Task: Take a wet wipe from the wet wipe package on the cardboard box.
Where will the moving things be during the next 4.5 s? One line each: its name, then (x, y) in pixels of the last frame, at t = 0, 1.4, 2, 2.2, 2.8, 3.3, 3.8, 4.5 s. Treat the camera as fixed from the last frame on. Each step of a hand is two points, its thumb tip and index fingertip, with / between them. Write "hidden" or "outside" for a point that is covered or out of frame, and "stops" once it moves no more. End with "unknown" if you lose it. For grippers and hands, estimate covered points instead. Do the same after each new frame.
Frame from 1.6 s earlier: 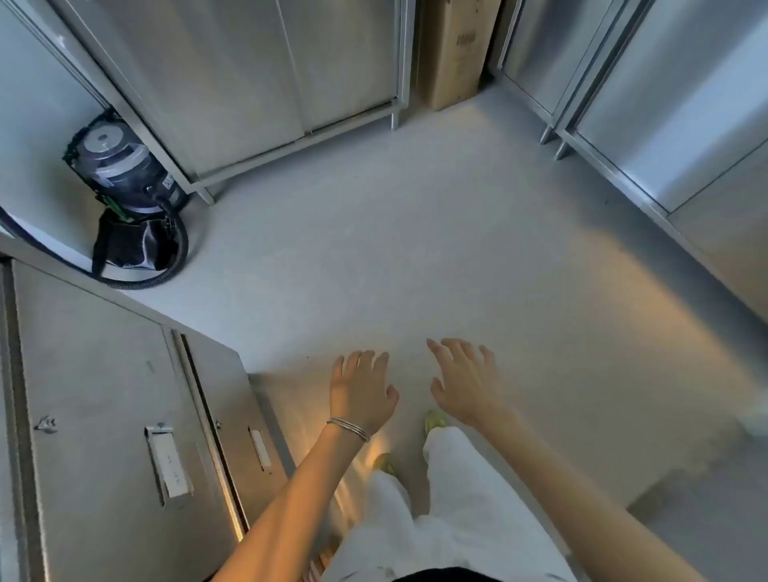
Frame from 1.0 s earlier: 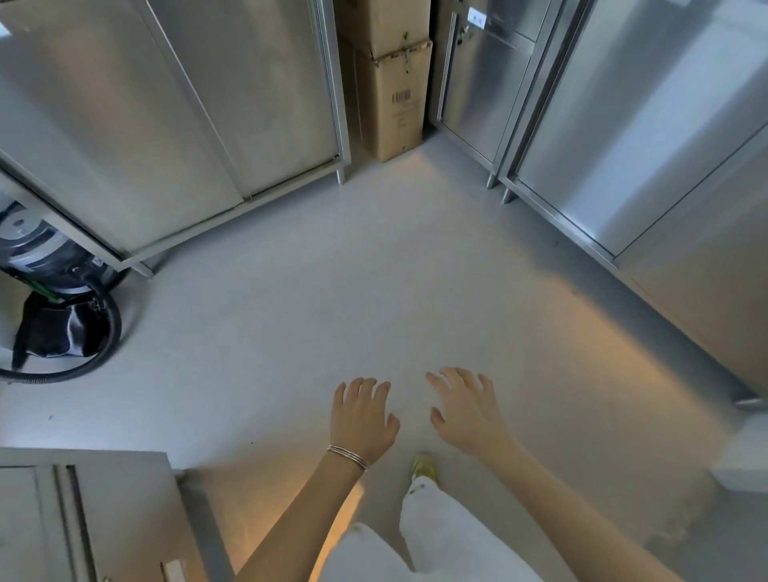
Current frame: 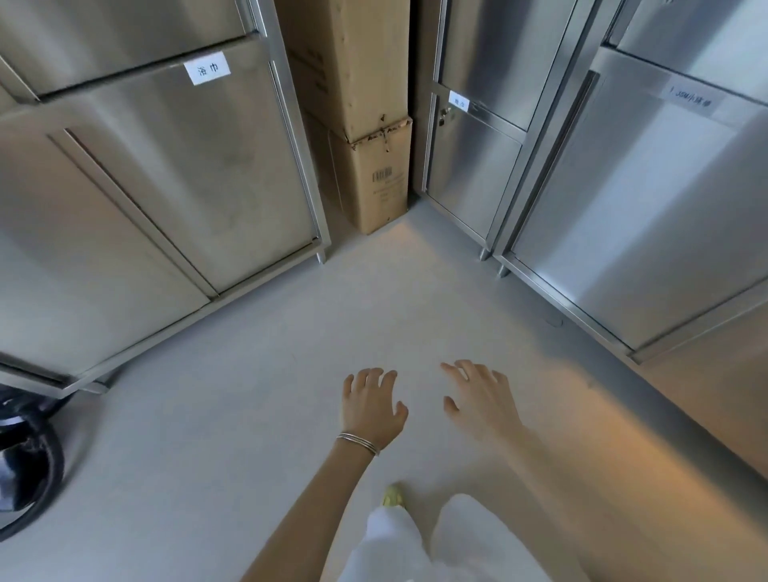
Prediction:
left hand: (400, 396)/(393, 365) (401, 133)/(397, 126) (383, 56)/(380, 42) outside outside outside outside outside
right hand: (446, 392)/(442, 358) (419, 133)/(417, 129) (405, 43)/(404, 38) outside outside outside outside outside

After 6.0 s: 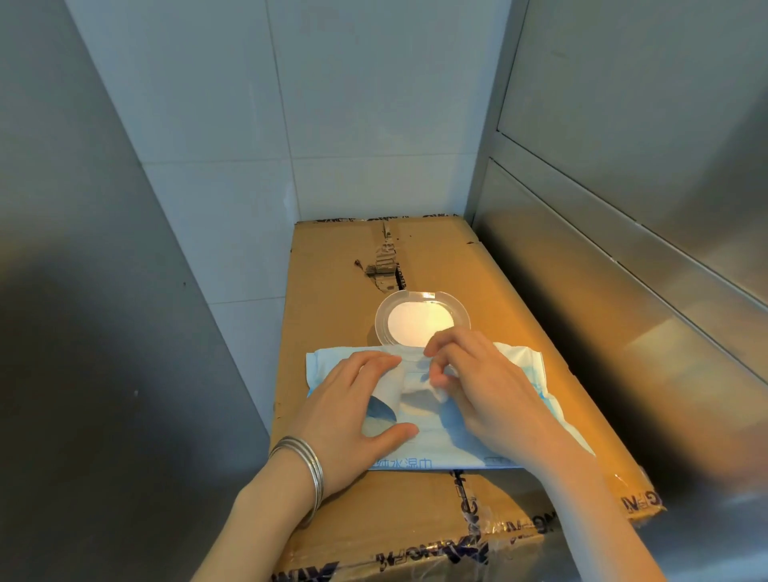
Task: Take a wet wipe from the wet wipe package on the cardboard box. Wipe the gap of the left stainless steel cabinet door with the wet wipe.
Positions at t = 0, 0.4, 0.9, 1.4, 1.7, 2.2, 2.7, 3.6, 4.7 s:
blue and white wet wipe package with flip lid: (430, 406) (434, 406) (429, 403) (441, 404) (450, 403) (449, 404) (443, 401) outside hidden
white wet wipe: (426, 374) (504, 339) (513, 397) (511, 409) (524, 394) (473, 413) (451, 420) outside hidden
left hand: (418, 420)/(405, 350) (420, 420)/(414, 346) (411, 417)/(454, 402) (428, 408)/(451, 361) (432, 411)/(444, 324) (440, 431)/(460, 401) (412, 441)/(410, 405) outside unknown
right hand: (436, 375)/(435, 383) (559, 300)/(549, 298) (508, 362)/(510, 364) (489, 405)/(487, 382) (511, 401)/(510, 377) (474, 393)/(469, 373) (450, 431)/(457, 416) outside unknown

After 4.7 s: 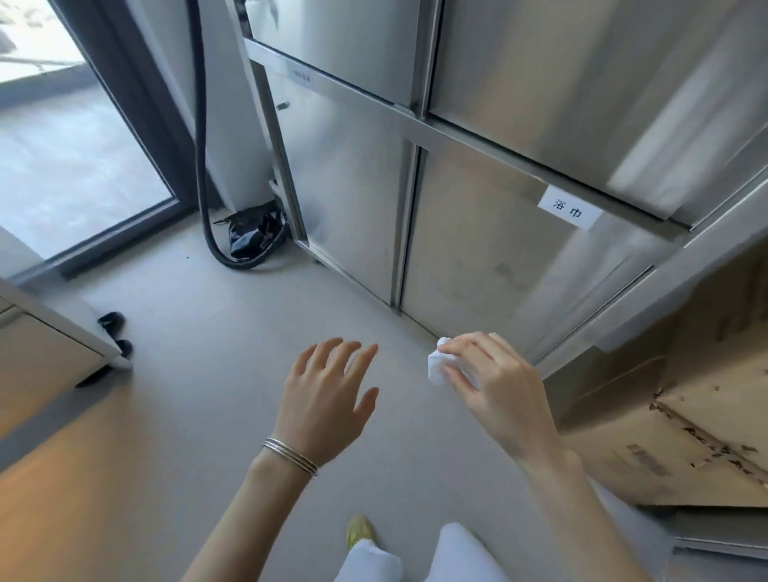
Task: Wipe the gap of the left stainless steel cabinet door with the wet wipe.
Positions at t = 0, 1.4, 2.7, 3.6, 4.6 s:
white wet wipe: (445, 364) (250, 117) outside outside outside
left hand: (366, 398)/(363, 353) (216, 149)/(215, 122) outside outside outside
right hand: (450, 361)/(444, 353) (258, 120)/(249, 111) outside outside outside

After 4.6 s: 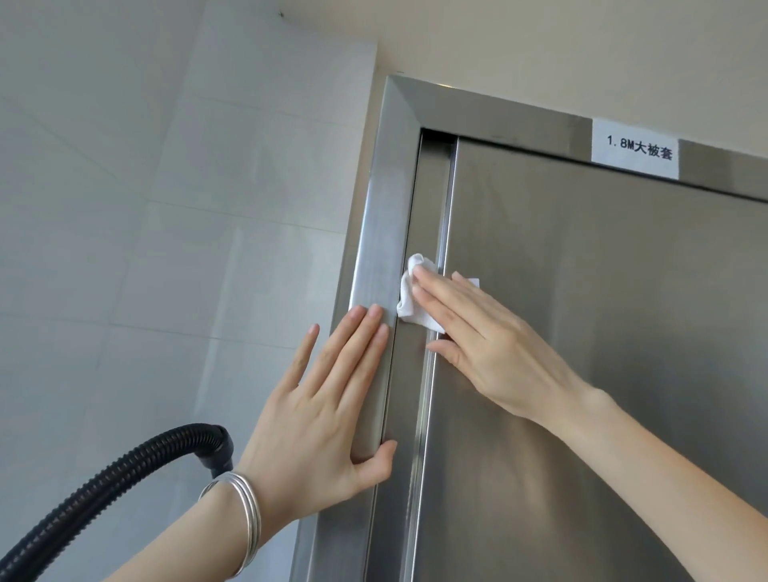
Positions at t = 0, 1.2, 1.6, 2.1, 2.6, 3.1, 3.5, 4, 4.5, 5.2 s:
white wet wipe: (420, 294) (433, 171) (434, 162) (414, 344) (395, 522) outside outside outside outside outside
left hand: (391, 436)/(376, 325) (388, 436)/(379, 329) (386, 431)/(375, 325) (385, 324)/(395, 253) (386, 423)/(416, 363) (357, 567)/(402, 510) outside outside outside outside
right hand: (428, 329)/(421, 281) (417, 216)/(433, 161) (415, 198)/(431, 153) (395, 409)/(407, 342) outside/(385, 516) outside outside outside outside outside

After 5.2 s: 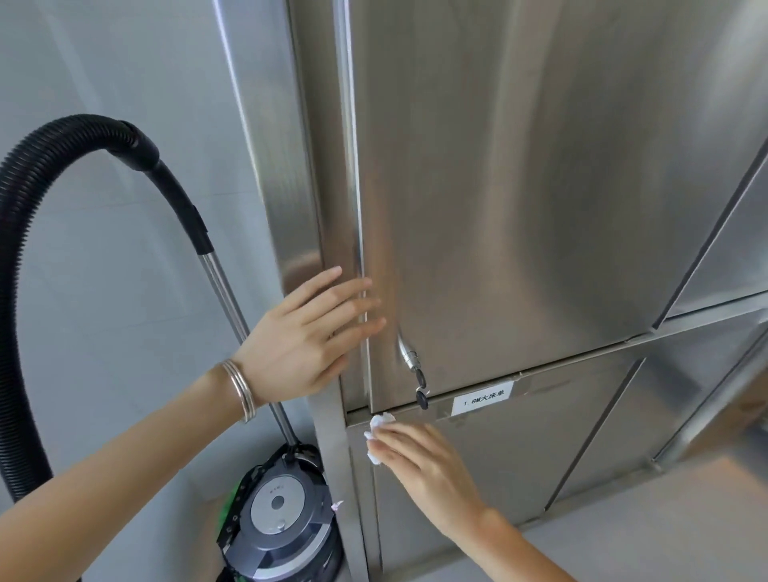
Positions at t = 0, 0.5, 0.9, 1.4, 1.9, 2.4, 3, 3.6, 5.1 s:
white wet wipe: (379, 436) (751, 337) outside outside outside outside outside outside outside
left hand: (345, 331)/(374, 310) (643, 299)/(666, 278) outside outside outside outside outside outside (754, 96)/outside
right hand: (382, 454)/(370, 443) (746, 355)/(754, 331) outside outside outside outside outside outside outside

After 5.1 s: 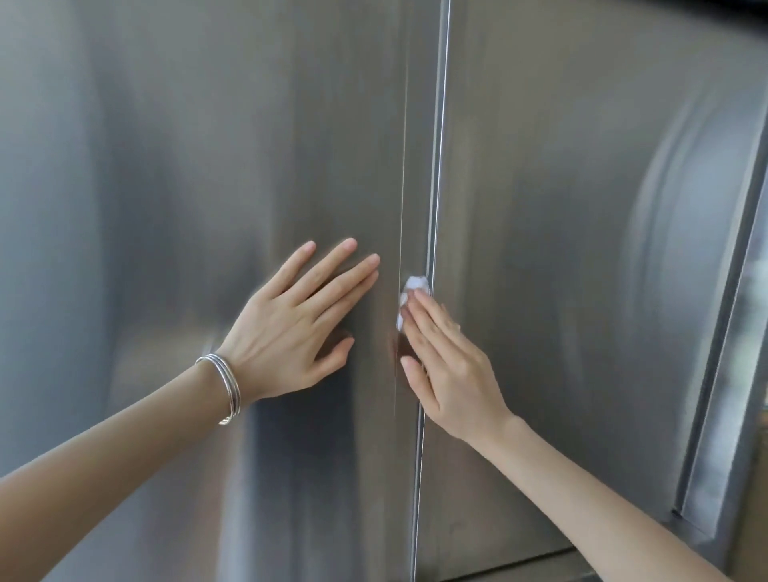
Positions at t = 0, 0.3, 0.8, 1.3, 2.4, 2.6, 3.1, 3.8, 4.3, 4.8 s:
white wet wipe: (412, 300) (411, 340) (401, 514) (399, 561) outside outside (653, 517) outside (735, 257) (742, 226)
stainless steel sliding cabinet door: (576, 270) (576, 270) (576, 270) (576, 270) (576, 270) (576, 270) (576, 270) (576, 270) (601, 224) (545, 231)
left hand: (345, 326)/(366, 262) (352, 386)/(383, 330) (348, 460)/(386, 410) (345, 490)/(379, 436) (347, 483)/(383, 440) (354, 488)/(393, 450) (547, 470)/(581, 435) (726, 325)/(729, 284) (691, 278)/(689, 230) (661, 275)/(666, 227)
right hand: (405, 350)/(406, 313) (408, 382)/(408, 346) (408, 565)/(394, 525) outside outside outside (675, 543)/(641, 530) outside (740, 275)/(734, 259) (752, 235)/(746, 226)

